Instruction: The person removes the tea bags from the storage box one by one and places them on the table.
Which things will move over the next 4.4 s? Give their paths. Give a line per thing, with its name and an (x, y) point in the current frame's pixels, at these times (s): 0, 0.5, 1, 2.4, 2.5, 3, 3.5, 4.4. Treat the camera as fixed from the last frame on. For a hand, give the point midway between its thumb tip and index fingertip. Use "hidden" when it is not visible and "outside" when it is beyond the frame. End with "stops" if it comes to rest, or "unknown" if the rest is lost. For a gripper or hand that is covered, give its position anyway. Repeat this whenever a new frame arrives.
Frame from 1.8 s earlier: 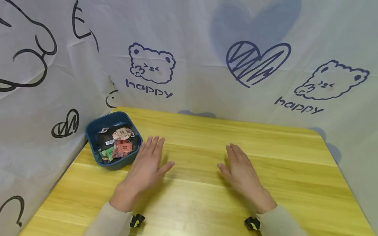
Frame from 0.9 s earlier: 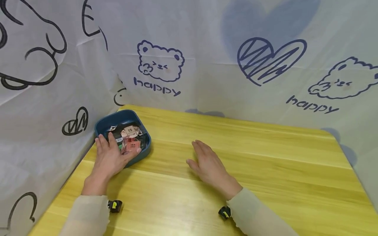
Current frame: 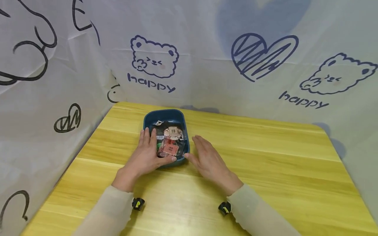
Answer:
blue plastic storage box: (166, 138) (199, 139) (204, 139) stops
salmon-red and black tea bag: (170, 148) (170, 148) (170, 148) (196, 150) (196, 150) (197, 151) (197, 150) (202, 138)
left hand: (164, 141) (195, 145) (195, 145) unknown
right hand: (189, 144) (209, 146) (214, 148) (196, 147) (196, 147) (196, 146) (194, 144) (200, 135)

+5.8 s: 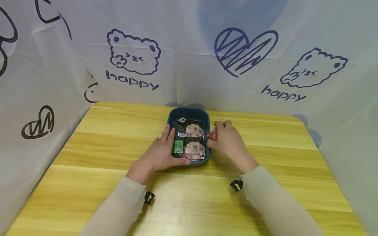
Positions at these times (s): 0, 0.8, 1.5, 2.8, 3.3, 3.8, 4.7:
salmon-red and black tea bag: (213, 134) (218, 131) (223, 128) stops
beige and black tea bag: (194, 149) (194, 149) (194, 149) (194, 149) (194, 149) (194, 149) (187, 152)
right hand: (211, 130) (224, 127) (223, 128) (219, 131) (218, 128) (205, 124) (186, 145)

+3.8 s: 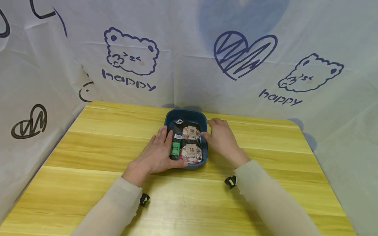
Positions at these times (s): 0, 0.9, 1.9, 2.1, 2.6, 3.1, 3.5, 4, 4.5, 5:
beige and black tea bag: (191, 151) (184, 154) (183, 146) (185, 141) (212, 128) (238, 132) (239, 134) (239, 135) stops
right hand: (203, 126) (183, 147) (182, 142) (184, 138) (211, 126) (236, 130) (237, 132) (236, 134) (234, 135) (234, 139)

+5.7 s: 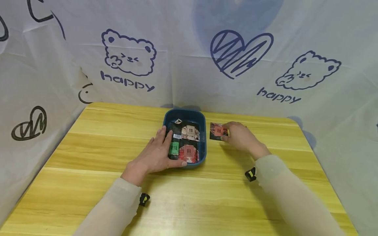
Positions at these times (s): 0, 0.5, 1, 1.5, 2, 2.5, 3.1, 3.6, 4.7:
bright red and black tea bag: (188, 152) (188, 152) (183, 152) (181, 152) (180, 150) (179, 150) (183, 142) (191, 140) (183, 144)
right hand: (219, 131) (188, 137) (181, 145) (181, 144) (180, 143) (179, 142) (183, 137) (193, 135) (182, 138)

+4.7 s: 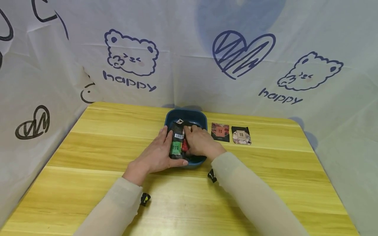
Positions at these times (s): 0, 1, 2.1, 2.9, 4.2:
bright red and black tea bag: (186, 144) (212, 133) (261, 138) stops
right hand: (183, 138) (206, 130) (253, 136) (253, 140) (210, 126)

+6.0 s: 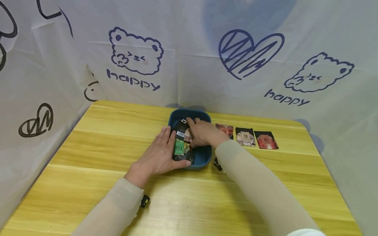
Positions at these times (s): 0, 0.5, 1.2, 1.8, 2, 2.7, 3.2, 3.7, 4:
beige and black tea bag: (188, 134) (188, 136) (199, 130) (253, 133) (264, 135) (286, 144) (282, 145) (279, 141) (278, 141)
right hand: (186, 130) (187, 133) (198, 126) (251, 130) (261, 131) (283, 141) (278, 138) stops

